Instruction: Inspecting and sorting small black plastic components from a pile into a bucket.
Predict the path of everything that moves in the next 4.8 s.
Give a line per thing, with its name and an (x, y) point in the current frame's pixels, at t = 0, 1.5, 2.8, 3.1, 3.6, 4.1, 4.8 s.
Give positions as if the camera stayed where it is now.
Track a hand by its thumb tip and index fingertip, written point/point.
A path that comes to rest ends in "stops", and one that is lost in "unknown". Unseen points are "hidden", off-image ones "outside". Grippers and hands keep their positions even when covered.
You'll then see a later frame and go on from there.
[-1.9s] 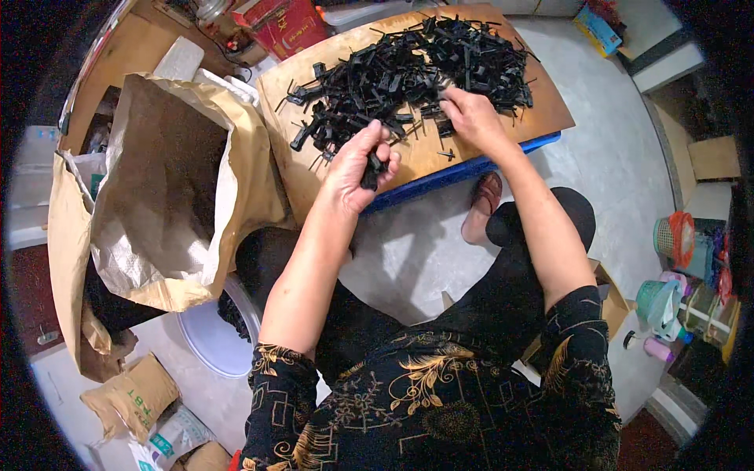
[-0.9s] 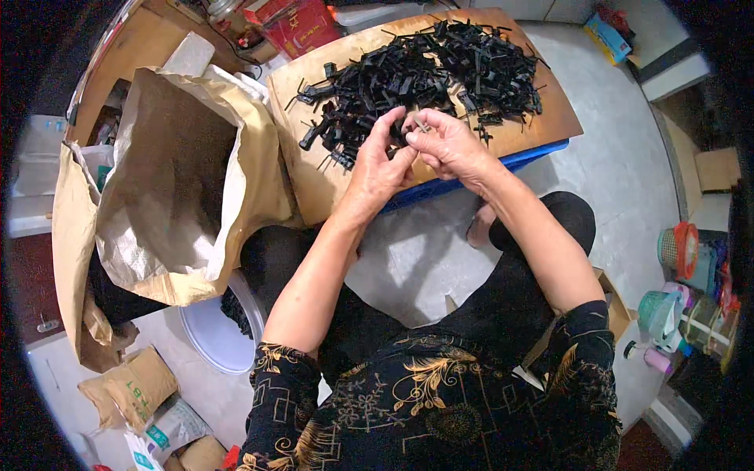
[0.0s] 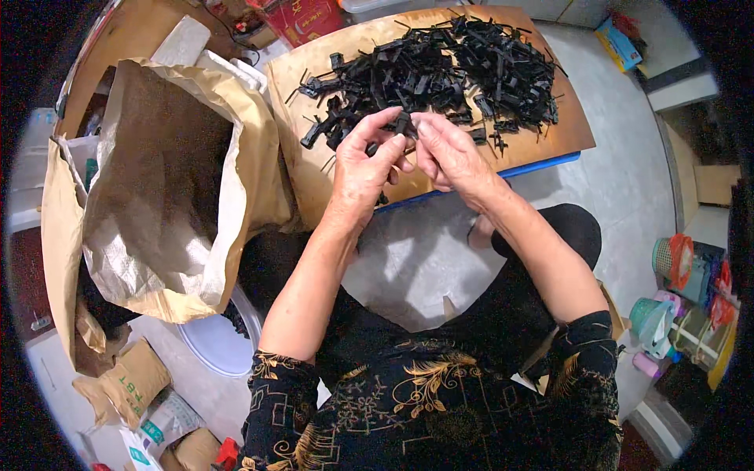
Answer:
small metal blade: hidden (444, 119) (396, 146) (390, 140) (468, 116) (468, 104) (470, 104)
handful of black plastic parts: (377, 165) (381, 176) (372, 162) (373, 157) (296, 269) hidden hidden
black plastic part: (403, 124) (396, 123) (385, 144) (381, 142) hidden hidden hidden
left hand: (405, 140)/(400, 113) (395, 127)/(390, 103) (400, 154)/(393, 136) (392, 153)/(381, 133) (315, 258)/(300, 239) (211, 320)/(195, 309) (455, 169)/(453, 155)
right hand: (421, 125)/(406, 125) (434, 132)/(429, 132) (400, 149)/(399, 161) (393, 145)/(396, 151) (461, 128)/(465, 121) (480, 130)/(475, 125) (485, 130)/(479, 125)

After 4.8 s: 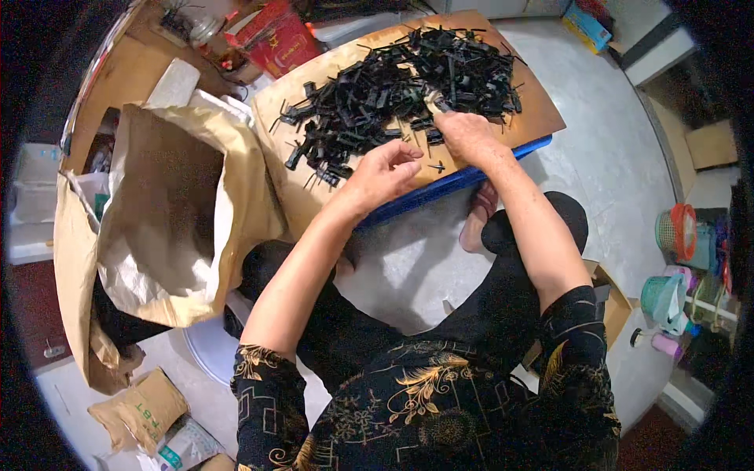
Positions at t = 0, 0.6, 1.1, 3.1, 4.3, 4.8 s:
small metal blade: (435, 110) (431, 105) hidden (374, 122) (371, 128) (364, 141)
black plastic part: hidden hidden (392, 142) (344, 121) (358, 134) (354, 142)
left hand: (419, 169)/(418, 157) (401, 133)/(403, 132) (373, 126)/(397, 133) (345, 123)/(336, 105) (373, 143)/(365, 125) (368, 149)/(358, 134)
right hand: (452, 131)/(447, 127) (445, 123)/(444, 113) (419, 146)/(402, 126) (375, 124)/(371, 115) (374, 126)/(372, 147) (364, 144)/(368, 153)

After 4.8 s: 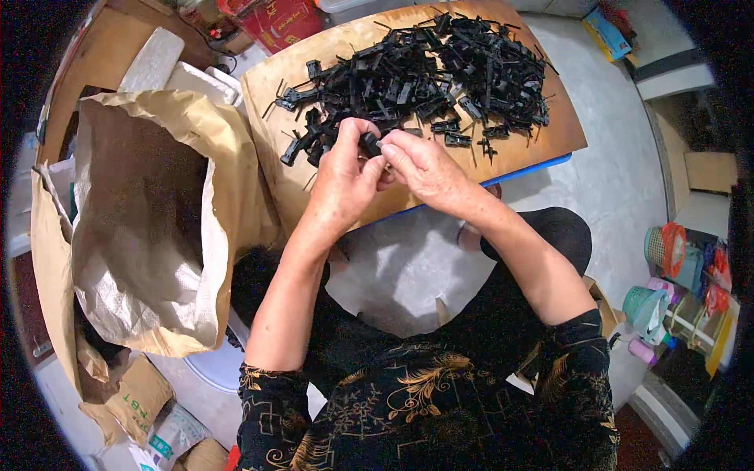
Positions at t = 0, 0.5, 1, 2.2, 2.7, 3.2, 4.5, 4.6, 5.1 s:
small metal blade: (382, 145) (423, 122) (448, 117) (410, 130) (394, 142) (382, 138) (433, 127) (428, 126) (392, 139)
black plastic part: (370, 145) (359, 158) (379, 183) hidden hidden hidden hidden hidden hidden
black plastic part: hidden hidden hidden (384, 145) (382, 145) (375, 144) (416, 153) (409, 152) (387, 135)
left hand: (385, 155)/(375, 136) (356, 117)/(356, 125) (384, 146)/(391, 146) (410, 159)/(395, 133) (402, 162)/(392, 136) (386, 151)/(376, 130) (423, 167)/(422, 131) (414, 164)/(414, 129) (389, 151)/(386, 124)
right hand: (383, 149)/(384, 159) (431, 132)/(444, 127) (442, 133)/(451, 125) (407, 145)/(405, 159) (398, 148)/(402, 159) (385, 144)/(389, 150) (419, 141)/(415, 142) (411, 142)/(406, 145) (400, 142)/(384, 132)

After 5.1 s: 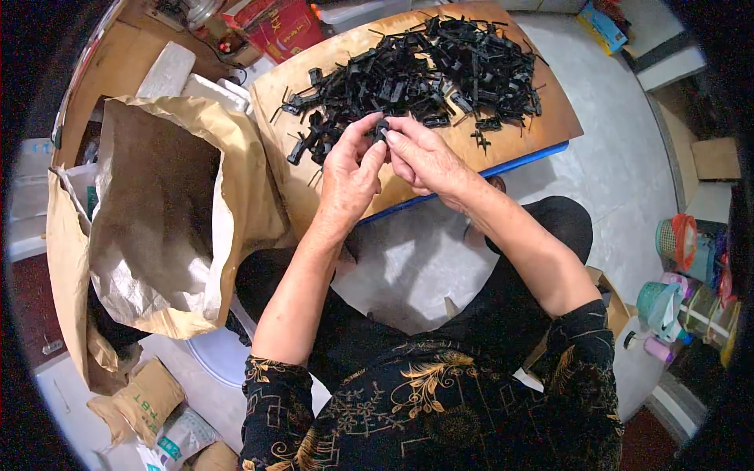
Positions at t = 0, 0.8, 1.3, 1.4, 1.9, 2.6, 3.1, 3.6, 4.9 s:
small metal blade: (385, 133) (376, 135) (434, 94) (434, 92) (441, 87) (449, 96) (439, 115) (415, 120) (396, 112)
black plastic part: hidden hidden (350, 177) (353, 180) (364, 184) (378, 190) (382, 208) (373, 206) (360, 175)
black plastic part: (381, 130) (369, 134) (348, 151) (351, 154) (360, 161) (374, 162) (386, 164) (373, 161) hidden
black plastic part: hidden hidden hidden hidden hidden (425, 126) (426, 151) (394, 146) (354, 113)
left hand: (383, 144)/(380, 120) (371, 143)/(369, 116) (347, 126)/(349, 121) (349, 127)/(352, 125) (355, 127)/(360, 143) (398, 128)/(404, 120) (423, 162)/(412, 143) (409, 164)/(402, 129) (368, 121)/(356, 95)
right hand: (392, 135)/(379, 128) (378, 134)/(368, 129) (434, 105)/(443, 94) (430, 103)/(438, 92) (435, 95)/(438, 82) (448, 113)/(435, 111) (435, 129)/(424, 135) (405, 130)/(402, 129) (394, 118)/(392, 119)

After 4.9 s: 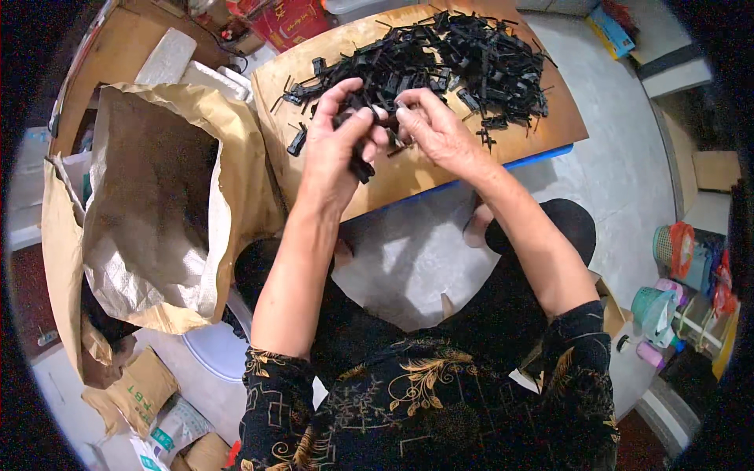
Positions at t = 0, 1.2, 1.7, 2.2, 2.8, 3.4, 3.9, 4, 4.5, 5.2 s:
white plastic bucket: (218, 349) (218, 349) (218, 349) (218, 349) (219, 352) (226, 323) (251, 324) stops
small metal blade: (401, 106) (406, 120) (390, 125) (392, 140) (396, 160) (495, 142) (478, 145) (470, 151) (415, 120) (377, 137)
black plastic part: (358, 106) (393, 123) (386, 119) (389, 128) hidden hidden hidden hidden hidden hidden
left hand: (372, 114)/(361, 87) (397, 138)/(395, 110) (389, 136)/(387, 111) (386, 135)/(388, 110) (227, 334)/(217, 323) (258, 310)/(254, 313) (295, 313)/(288, 315) (295, 318)/(286, 316) (330, 145)/(316, 135) (318, 130)/(328, 129)
right hand: (399, 112)/(397, 113) (414, 122)/(398, 129) (395, 127)/(381, 121) (396, 130)/(391, 124) (406, 154)/(392, 156) (509, 132)/(498, 134) (483, 148)/(479, 154) (469, 155)/(463, 156) (418, 121)/(410, 127) (373, 144)/(368, 153)

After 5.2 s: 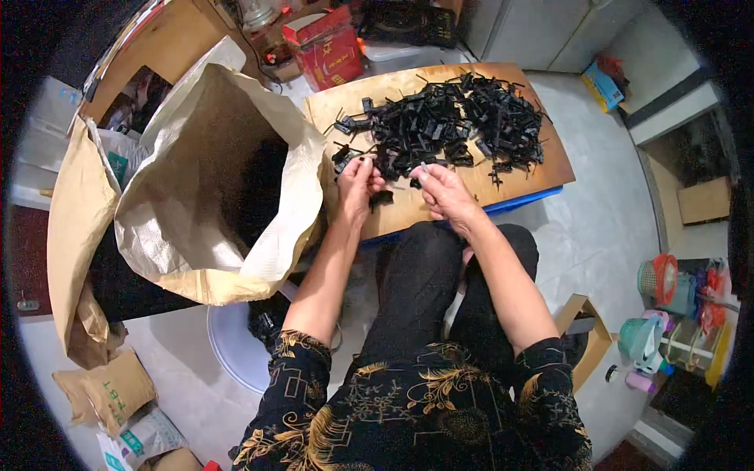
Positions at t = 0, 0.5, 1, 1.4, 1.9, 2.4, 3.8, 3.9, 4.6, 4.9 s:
small metal blade: (423, 167) (424, 178) (457, 178) (444, 196) (419, 223) (390, 264) (379, 237) (379, 236) (397, 238) (395, 245)
black plastic part: (364, 162) (368, 131) (441, 197) (433, 224) (408, 250) (384, 282) (380, 232) (380, 231) (365, 257) (380, 265)
left hand: (369, 157)/(375, 157) (361, 129)/(372, 120) (430, 200)/(434, 208) (421, 228)/(426, 229) (407, 254)/(400, 232) (386, 293)/(382, 268) (378, 245)/(376, 228) (377, 245)/(375, 228) (360, 264)/(356, 239) (379, 273)/(378, 245)
right hand: (420, 172)/(414, 179) (421, 181)/(415, 188) (455, 182)/(457, 196) (440, 209)/(438, 216) (413, 239)/(412, 240) (387, 279)/(386, 275) (383, 237)/(372, 231) (381, 236)/(371, 231) (387, 252)/(383, 252) (388, 258)/(386, 261)

